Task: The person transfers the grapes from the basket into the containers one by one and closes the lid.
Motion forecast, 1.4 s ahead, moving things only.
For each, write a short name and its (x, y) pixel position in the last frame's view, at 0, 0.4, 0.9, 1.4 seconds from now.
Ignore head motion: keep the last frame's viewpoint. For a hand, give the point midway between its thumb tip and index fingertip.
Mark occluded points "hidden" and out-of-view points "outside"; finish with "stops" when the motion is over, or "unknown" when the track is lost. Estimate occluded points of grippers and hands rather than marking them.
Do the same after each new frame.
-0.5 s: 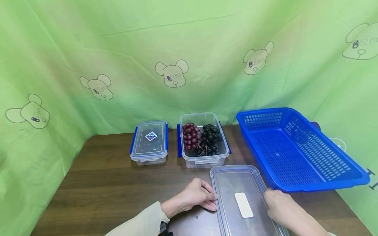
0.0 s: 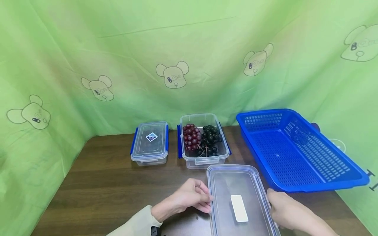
large clear plastic container lid: (239, 208) (235, 203) (219, 175) hidden
left hand: (222, 197) (215, 192) (201, 165) unknown
right hand: (280, 206) (274, 202) (260, 172) unknown

